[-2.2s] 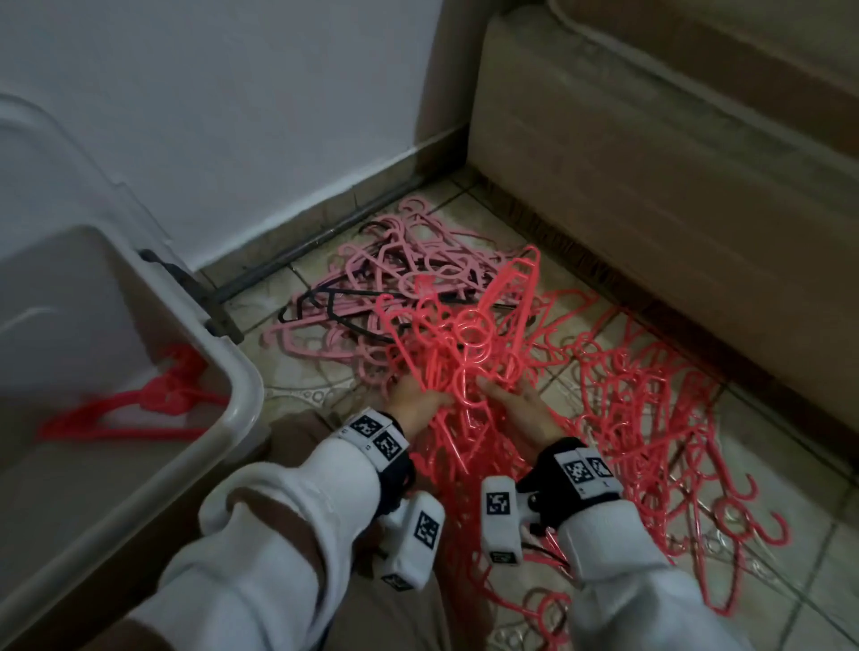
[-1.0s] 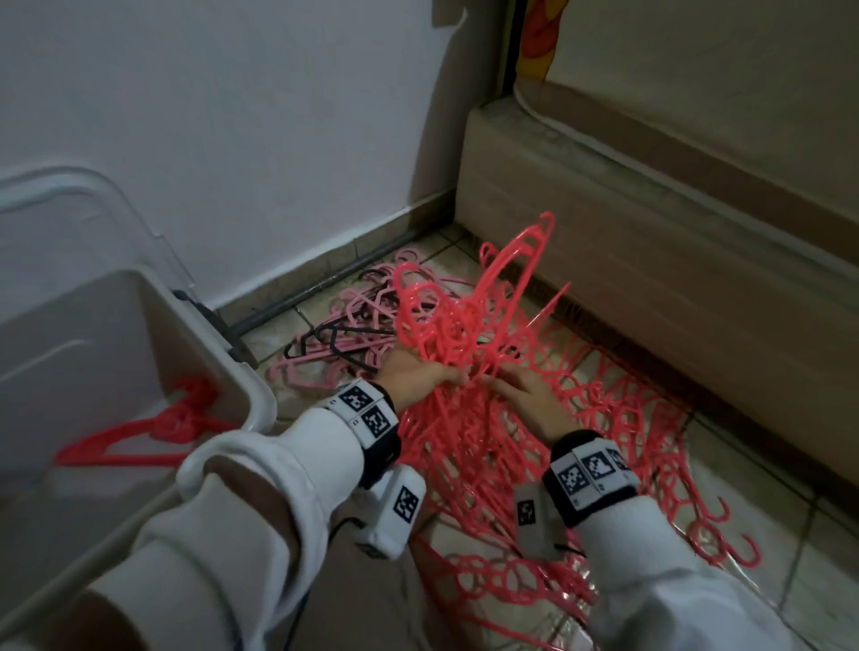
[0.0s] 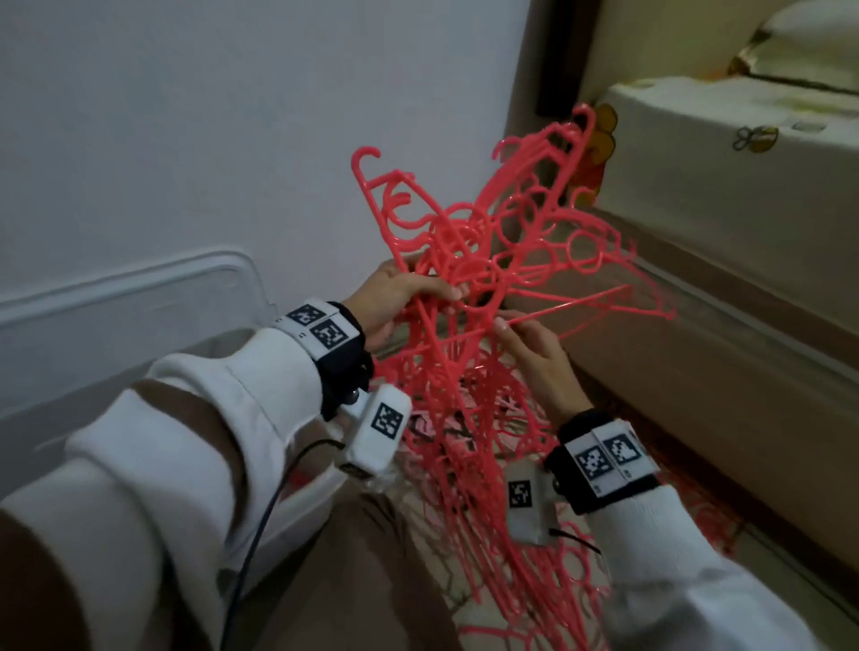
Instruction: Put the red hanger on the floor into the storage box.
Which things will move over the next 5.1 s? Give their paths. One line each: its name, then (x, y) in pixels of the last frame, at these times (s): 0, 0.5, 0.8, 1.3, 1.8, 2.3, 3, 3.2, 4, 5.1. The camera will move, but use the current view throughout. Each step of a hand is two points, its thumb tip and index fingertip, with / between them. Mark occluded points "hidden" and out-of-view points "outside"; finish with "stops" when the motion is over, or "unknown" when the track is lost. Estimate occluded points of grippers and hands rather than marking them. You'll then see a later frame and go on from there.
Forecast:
tangled bunch of red hangers: (467, 282) (189, 242) (71, 362) (44, 451) (116, 496) (191, 490) (187, 481) (180, 485) (150, 517) (144, 527)
left hand: (458, 298)/(458, 284) (171, 259)/(171, 248) (42, 372)/(50, 364) (13, 502)/(7, 513) (26, 516)/(19, 523) (189, 468)/(201, 462) (260, 452)/(282, 417) (255, 457)/(267, 448) (107, 534)/(124, 531) (105, 460)/(90, 469)
right hand: (494, 320)/(479, 316) (200, 258)/(232, 293) (103, 366)/(130, 389) (78, 480)/(94, 474) (137, 453)/(154, 438) (306, 413)/(302, 407) (320, 429)/(294, 414) (322, 429)/(293, 413) (210, 454)/(212, 435) (227, 473)/(225, 468)

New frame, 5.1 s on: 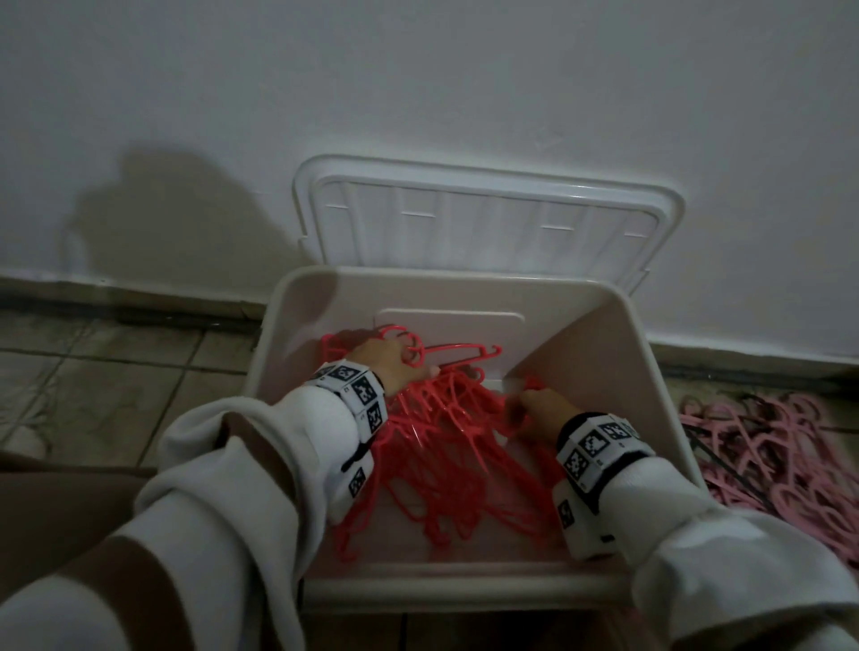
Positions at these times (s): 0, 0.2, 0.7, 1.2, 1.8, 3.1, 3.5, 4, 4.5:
tangled bunch of red hangers: (432, 440) (432, 436) (438, 441) (435, 441) (440, 441) (440, 428) (440, 425) (441, 463) (441, 463)
red plastic hanger: hidden hidden hidden hidden (528, 377) (521, 380) (600, 356) (564, 358) (423, 355)
left hand: (436, 365)/(411, 355) (429, 349)/(412, 351) (457, 400)/(460, 407) (401, 372)/(400, 373) (380, 355)/(378, 318) (477, 422)/(474, 420) (469, 424)/(474, 424) (420, 313)/(418, 322) (402, 342)/(415, 336)
right hand: (514, 436)/(508, 424) (510, 417)/(502, 405) (484, 407)/(478, 400) (521, 385)/(513, 384) (543, 363)/(542, 353) (547, 364)/(523, 341) (611, 335)/(612, 315) (585, 332)/(569, 318) (522, 352)/(513, 324)

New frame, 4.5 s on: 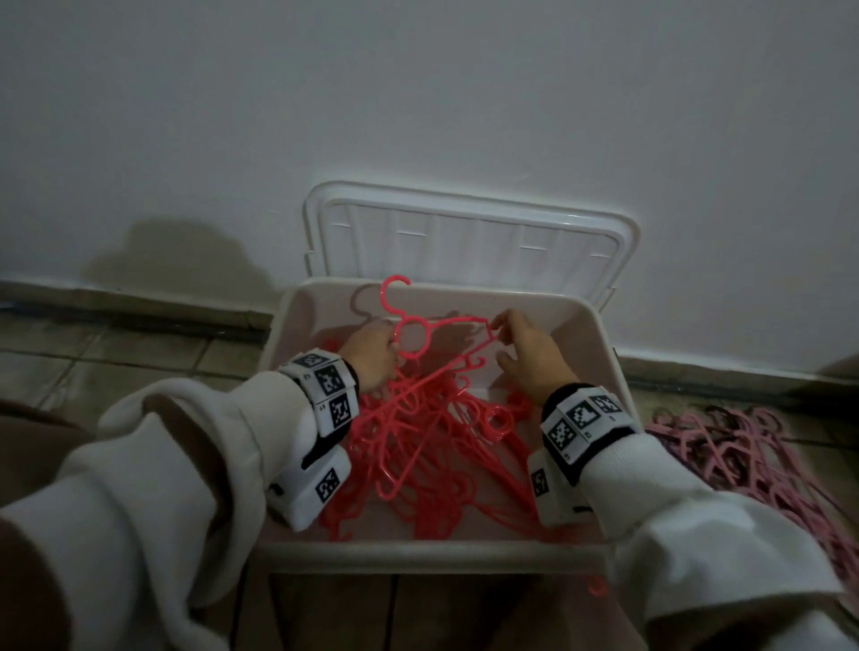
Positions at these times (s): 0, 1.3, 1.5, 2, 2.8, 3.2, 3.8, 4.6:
red plastic hanger: (413, 354) (424, 340) (425, 339) (424, 341) (434, 360) (387, 351) (380, 337) (387, 343)
red plastic hanger: hidden (519, 393) (518, 390) (501, 395) (447, 359) (390, 353) hidden hidden
left hand: (395, 341)/(407, 338) (403, 326)/(415, 326) (403, 328)/(415, 338) (400, 333)/(412, 341) (429, 343)/(430, 361) (384, 326)/(393, 346) (366, 316)/(372, 337) (376, 322)/(384, 344)
right hand: (501, 354)/(493, 329) (501, 389)/(510, 385) (502, 386)/(511, 384) (500, 386)/(502, 379) (421, 361)/(459, 346) (465, 343)/(461, 328) (444, 420)/(458, 402) (469, 418)/(479, 395)

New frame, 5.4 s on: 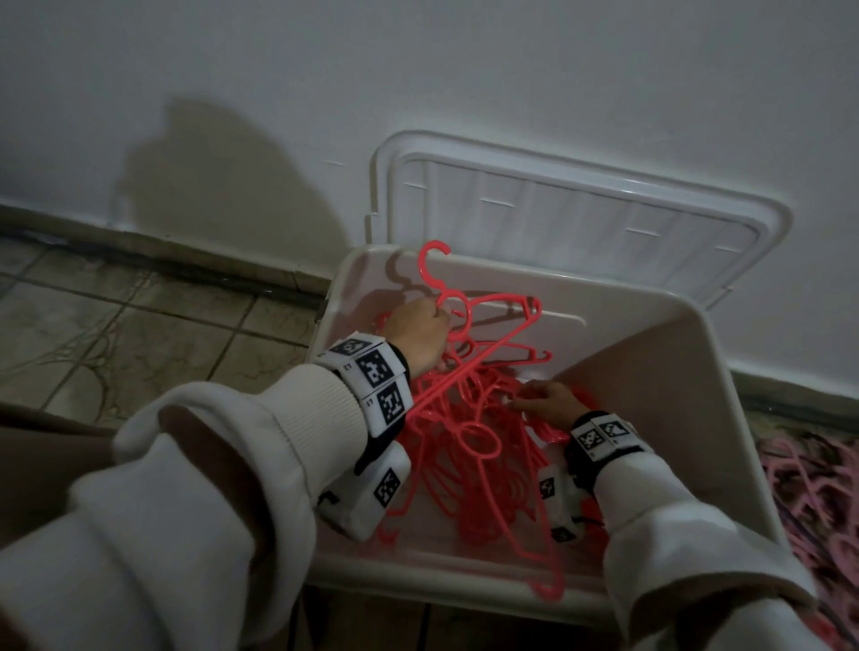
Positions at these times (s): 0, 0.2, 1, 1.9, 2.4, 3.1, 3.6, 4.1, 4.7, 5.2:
red plastic hanger: (454, 329) (451, 325) (437, 344) (466, 354) (470, 354) (436, 311) (424, 309) (433, 300) (438, 311) (447, 320)
red plastic hanger: (483, 446) (517, 436) (565, 417) (578, 364) (492, 360) (439, 318) hidden hidden hidden hidden
red plastic hanger: hidden hidden hidden hidden hidden hidden hidden (531, 410) (592, 393) (601, 396)
left hand: (443, 304)/(449, 328) (443, 297)/(445, 322) (426, 312)/(429, 337) (474, 305)/(476, 347) (474, 344)/(488, 346) (433, 300)/(447, 324) (412, 283)/(416, 304) (416, 270)/(421, 297) (424, 281)/(429, 309) (433, 288)/(435, 314)
right hand: (508, 406)/(513, 402) (540, 383)/(539, 393) (614, 371)/(581, 356) (513, 410)/(512, 402) (451, 419)/(451, 414) (480, 370)/(463, 360) (472, 439)/(482, 365) (503, 429)/(510, 388) (579, 437)/(561, 396) (584, 430)/(576, 428)

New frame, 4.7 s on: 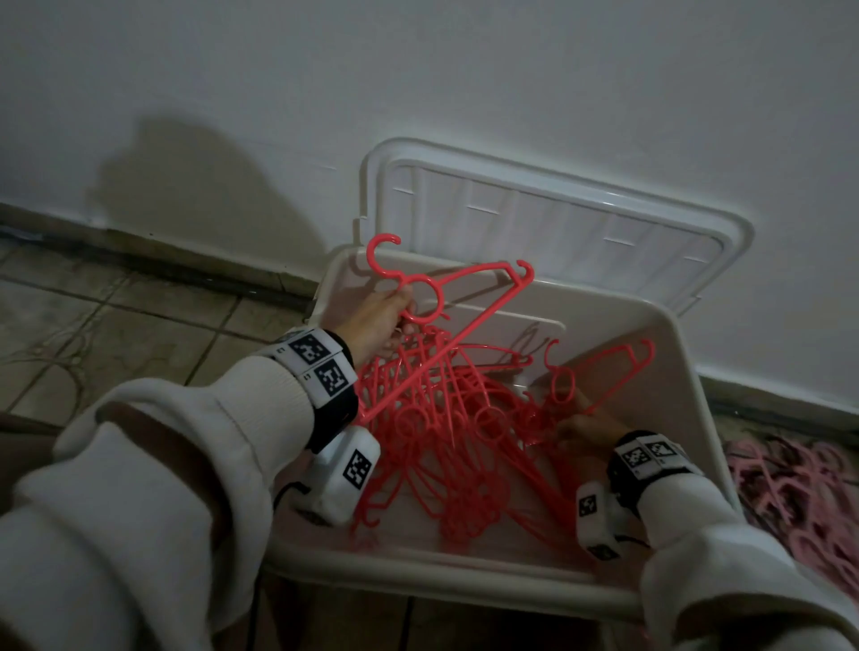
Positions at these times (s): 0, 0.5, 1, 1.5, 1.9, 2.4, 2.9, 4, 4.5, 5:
red plastic hanger: (424, 313) (432, 321) (436, 325) (447, 323) (449, 327) (447, 319) (430, 329) (458, 329) (428, 333) (418, 327)
red plastic hanger: (570, 396) (579, 399) (576, 399) (569, 403) (557, 396) (568, 356) (617, 330) (450, 351) (430, 344) (415, 334)
left hand: (411, 284)/(415, 310) (419, 291)/(422, 315) (426, 295)/(428, 320) (436, 288)/(440, 318) (439, 293)/(440, 322) (433, 289)/(437, 313) (422, 299)/(427, 320) (468, 306)/(466, 329) (445, 305)/(443, 315) (433, 290)/(434, 302)
right hand: (558, 438)/(541, 399) (563, 432)/(555, 429) (553, 431)/(563, 442) (560, 440)/(572, 443) (574, 427)/(576, 427) (586, 394)/(563, 371) (630, 342)/(623, 366) (452, 376)/(444, 401) (511, 402)/(512, 388) (492, 394)/(487, 396)

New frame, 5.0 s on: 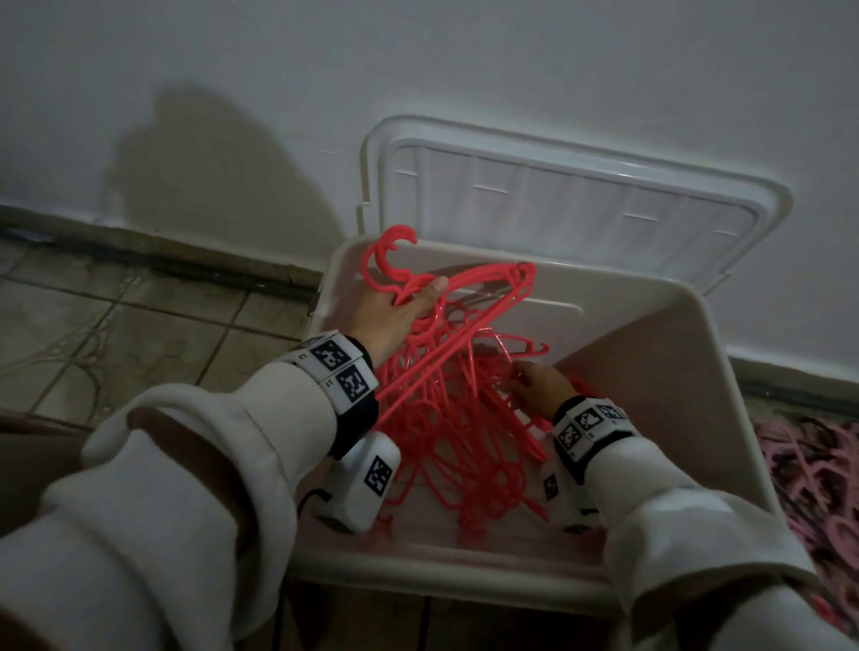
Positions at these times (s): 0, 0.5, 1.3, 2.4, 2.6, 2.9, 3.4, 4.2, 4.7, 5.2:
red plastic hanger: (427, 317) (434, 308) (444, 312) (459, 322) (460, 324) (458, 324) (460, 325) (475, 354) (495, 348) (516, 382)
red plastic hanger: (507, 389) (553, 405) (552, 410) (576, 402) (549, 431) (540, 445) (511, 459) (565, 431) (530, 419) (581, 397)
left hand: (441, 277)/(443, 290) (438, 259)/(437, 287) (443, 259)/(441, 289) (490, 310)/(474, 309) (483, 311)/(471, 313) (482, 313)/(472, 310) (485, 313)/(479, 314) (491, 370)/(482, 337) (531, 371)/(492, 345) (513, 422)/(514, 376)
right hand: (507, 383)/(502, 385) (561, 410)/(556, 408) (551, 434)/(552, 433) (598, 381)/(610, 371) (574, 407)/(581, 400) (574, 435)/(575, 436) (541, 437)/(548, 456) (587, 406)/(557, 396) (553, 392)/(568, 378) (605, 372)/(617, 359)

